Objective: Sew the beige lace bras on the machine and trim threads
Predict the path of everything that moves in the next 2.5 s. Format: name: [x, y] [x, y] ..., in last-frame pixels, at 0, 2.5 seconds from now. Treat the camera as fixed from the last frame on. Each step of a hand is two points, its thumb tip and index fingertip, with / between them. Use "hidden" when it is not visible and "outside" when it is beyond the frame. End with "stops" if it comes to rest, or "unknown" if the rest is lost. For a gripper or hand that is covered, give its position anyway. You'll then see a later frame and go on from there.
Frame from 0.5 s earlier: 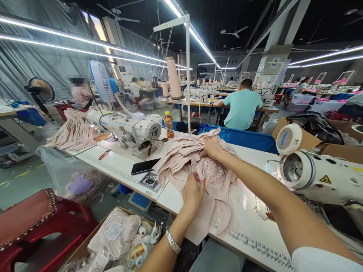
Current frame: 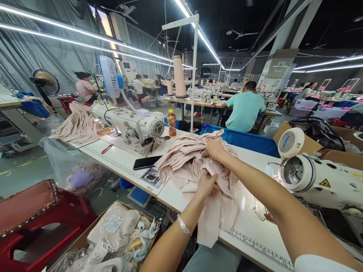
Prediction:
stack of beige lace bras: [197, 171] [192, 153]
left hand: [220, 175]/[217, 175] [193, 164]/[192, 162]
right hand: [204, 152]/[204, 147] [213, 154]/[208, 154]

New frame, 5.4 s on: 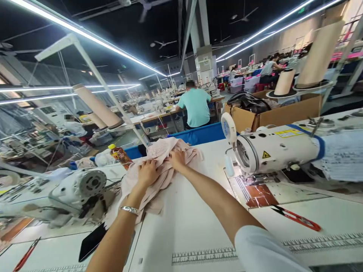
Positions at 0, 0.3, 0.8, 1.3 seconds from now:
stack of beige lace bras: [156, 170] [154, 172] [145, 180] [145, 180]
single beige lace bra: hidden [172, 144] [149, 155] [140, 138]
left hand: [160, 166]/[155, 162] [160, 166]/[157, 163] [142, 160]/[149, 158] [111, 157]/[116, 156]
right hand: [167, 152]/[170, 152] [189, 125]/[187, 124] [160, 154]/[157, 158] [165, 126]/[164, 117]

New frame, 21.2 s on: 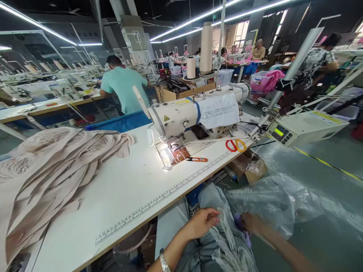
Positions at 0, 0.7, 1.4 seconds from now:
clear plastic bag: [264, 212] [207, 225] [207, 225]
purple paper ticket: [242, 225] [177, 198] [159, 189]
left hand: [218, 219]/[221, 217] [169, 200]/[160, 184] [140, 196]/[144, 191]
right hand: [228, 213]/[240, 222] [167, 176]/[179, 180] [174, 164]/[175, 157]

